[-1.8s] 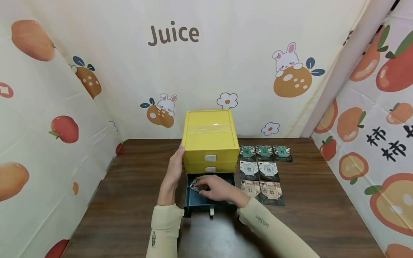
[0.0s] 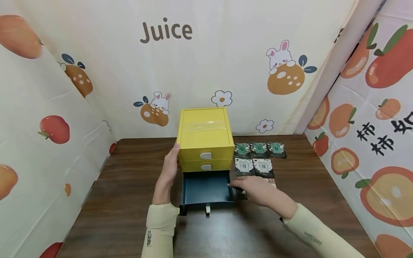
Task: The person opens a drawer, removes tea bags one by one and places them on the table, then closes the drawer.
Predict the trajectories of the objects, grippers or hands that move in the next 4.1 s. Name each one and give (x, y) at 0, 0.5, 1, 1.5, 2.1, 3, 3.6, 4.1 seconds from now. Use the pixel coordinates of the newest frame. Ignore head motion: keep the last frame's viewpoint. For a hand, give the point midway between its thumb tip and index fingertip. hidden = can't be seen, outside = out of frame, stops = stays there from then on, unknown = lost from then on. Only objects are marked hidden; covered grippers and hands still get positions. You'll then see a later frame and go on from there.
brown tea bag packet: (237, 191) (280, 182) (285, 187) stops
right hand: (240, 189) (282, 182) (286, 191) (283, 191) (283, 191) (233, 202) (210, 222) (209, 220)

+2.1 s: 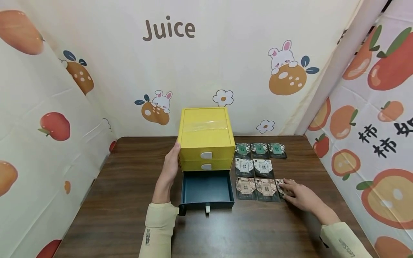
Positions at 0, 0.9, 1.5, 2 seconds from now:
right hand: (283, 192) (233, 202) (210, 222) (208, 220)

